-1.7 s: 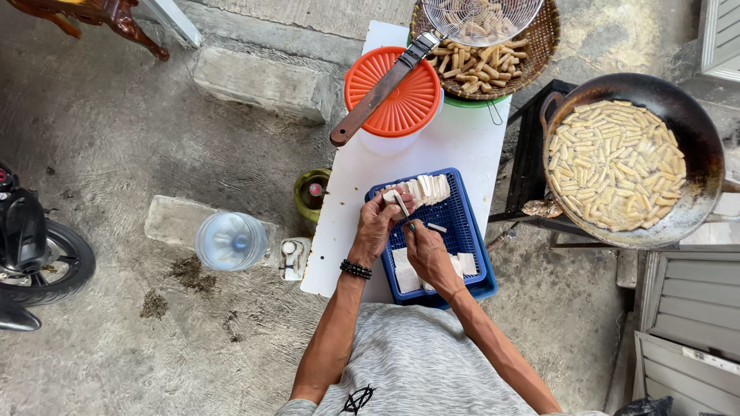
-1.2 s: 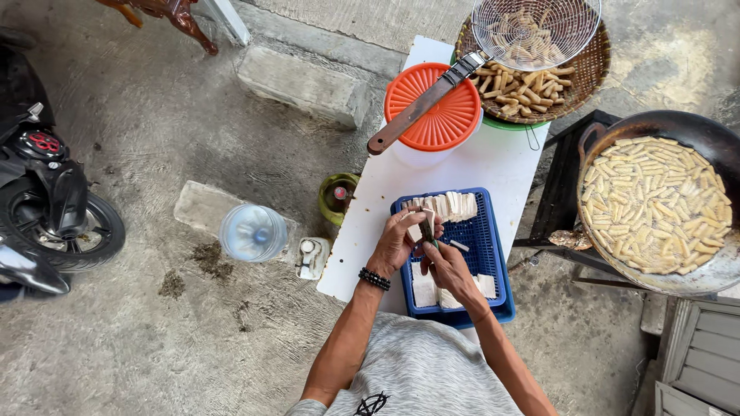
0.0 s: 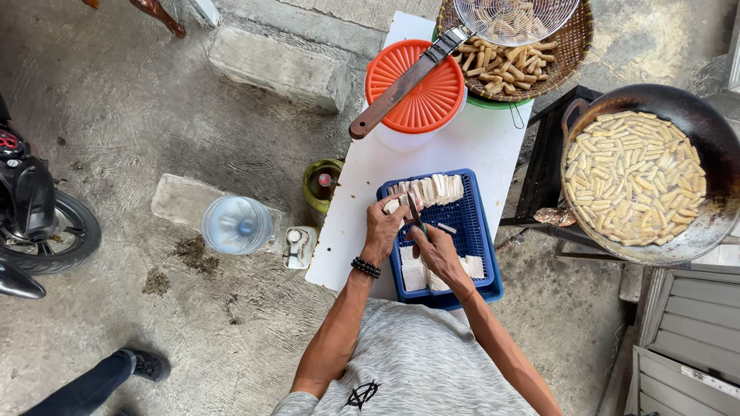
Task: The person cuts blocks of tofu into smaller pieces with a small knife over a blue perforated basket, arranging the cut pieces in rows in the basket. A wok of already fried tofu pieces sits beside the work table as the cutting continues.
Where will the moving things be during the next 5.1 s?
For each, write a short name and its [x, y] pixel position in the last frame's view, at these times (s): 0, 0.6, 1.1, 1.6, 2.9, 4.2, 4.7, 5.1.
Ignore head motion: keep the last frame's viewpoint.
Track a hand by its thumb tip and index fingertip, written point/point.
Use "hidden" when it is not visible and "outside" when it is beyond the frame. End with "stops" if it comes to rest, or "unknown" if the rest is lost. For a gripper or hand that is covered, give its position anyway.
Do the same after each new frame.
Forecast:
small green-handled knife: [416, 216] [442, 188] [419, 216] [423, 218] [432, 211] [481, 185] [435, 217] [433, 216]
white tofu block: [395, 206] [403, 194] [406, 194] [415, 198] [405, 205] [428, 194] [420, 195] [425, 199]
left hand: [408, 207]/[409, 194] [417, 194]/[412, 185] [408, 199]/[413, 184] [417, 204]/[423, 186] [413, 203]/[416, 192] [441, 203]/[438, 184] [424, 200]/[425, 186] [428, 202]/[430, 188]
right hand: [415, 227]/[415, 239] [429, 194]/[441, 183] [419, 227]/[419, 230] [419, 226]/[422, 230] [428, 226]/[418, 235] [455, 190]/[463, 185] [435, 223]/[434, 225] [430, 225]/[429, 231]

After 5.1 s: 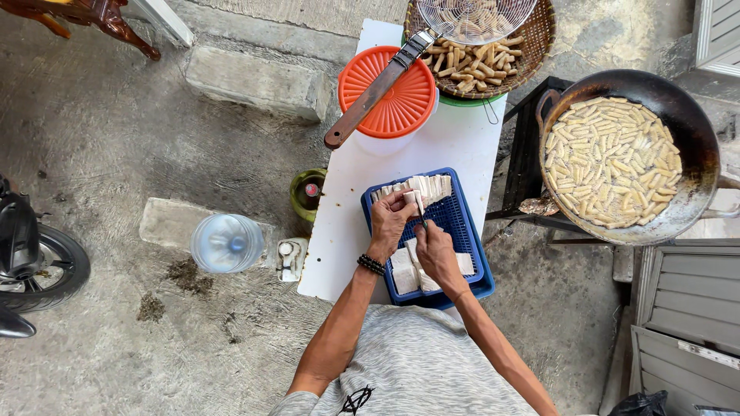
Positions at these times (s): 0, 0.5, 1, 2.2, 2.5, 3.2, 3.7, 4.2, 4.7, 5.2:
small green-handled knife: [421, 217] [418, 218] [444, 219] [496, 240] [491, 243] [484, 246] [482, 245] [471, 249] [459, 258] [476, 245]
white tofu block: hidden hidden hidden hidden hidden [416, 248] [417, 248] [418, 248] [420, 248] [425, 234]
left hand: [415, 204]/[415, 189] [414, 205]/[417, 190] [414, 205]/[420, 195] [445, 221]/[444, 219] [429, 220]/[426, 221] [397, 213]/[394, 214] [429, 238]/[424, 228] [425, 243]/[418, 229] [422, 256]/[416, 245] [427, 238]/[419, 219]
right hand: [418, 226]/[418, 232] [415, 229]/[416, 234] [421, 225]/[432, 220] [477, 246]/[485, 239] [474, 249]/[481, 241] [467, 255]/[472, 246] [467, 253]/[472, 244] [458, 255]/[462, 246] [446, 263]/[450, 255] [461, 253]/[465, 242]

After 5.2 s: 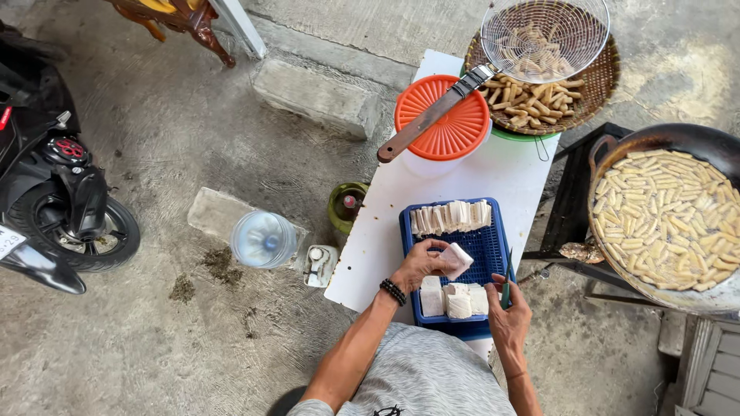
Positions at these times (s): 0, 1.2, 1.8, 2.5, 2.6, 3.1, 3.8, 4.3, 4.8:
small green-handled knife: [506, 281] [454, 260] [463, 253] [474, 242] [478, 234] [485, 215] [449, 249] stops
white tofu block: [456, 260] [433, 238] [432, 242] [436, 244] [444, 242] [433, 234] [430, 233] [431, 238] [421, 235]
left hand: [457, 264]/[451, 244] [443, 241]/[453, 226] [449, 245]/[448, 231] [451, 249]/[451, 234] [457, 246]/[457, 229] [446, 229]/[445, 221] [440, 234]/[450, 222] [446, 238]/[450, 228] [439, 235]/[440, 225]
right hand: [489, 285]/[495, 276] [451, 273]/[454, 270] [460, 268]/[451, 274] [464, 250]/[461, 248] [463, 244]/[462, 241] [468, 223]/[481, 217] [447, 263]/[449, 264] [452, 261]/[441, 271] [449, 262]/[451, 267]

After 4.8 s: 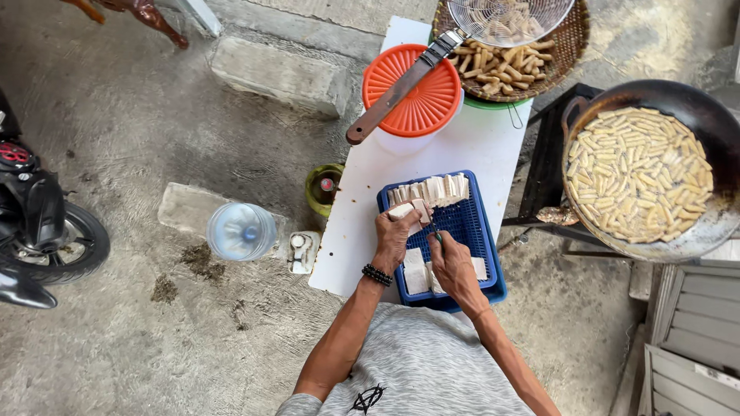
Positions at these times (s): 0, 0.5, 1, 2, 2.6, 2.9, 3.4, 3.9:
small green-handled knife: [435, 228] [449, 225] [459, 184] [429, 220] [428, 222] [451, 216] [448, 187] [426, 217]
white tofu block: [402, 214] [408, 214] [411, 201] [415, 209] [405, 208] [410, 206] [405, 200] [410, 199]
left hand: [420, 213]/[421, 202] [425, 215]/[424, 203] [429, 198]/[420, 192] [421, 208]/[429, 195] [419, 210]/[416, 196] [426, 207]/[423, 196] [418, 194]/[414, 192] [415, 202]/[420, 189]
right hand: [432, 238]/[434, 243] [439, 229]/[440, 233] [441, 195]/[451, 188] [425, 231]/[425, 235] [425, 232]/[422, 239] [436, 218]/[438, 220] [435, 198]/[448, 186] [425, 231]/[427, 234]

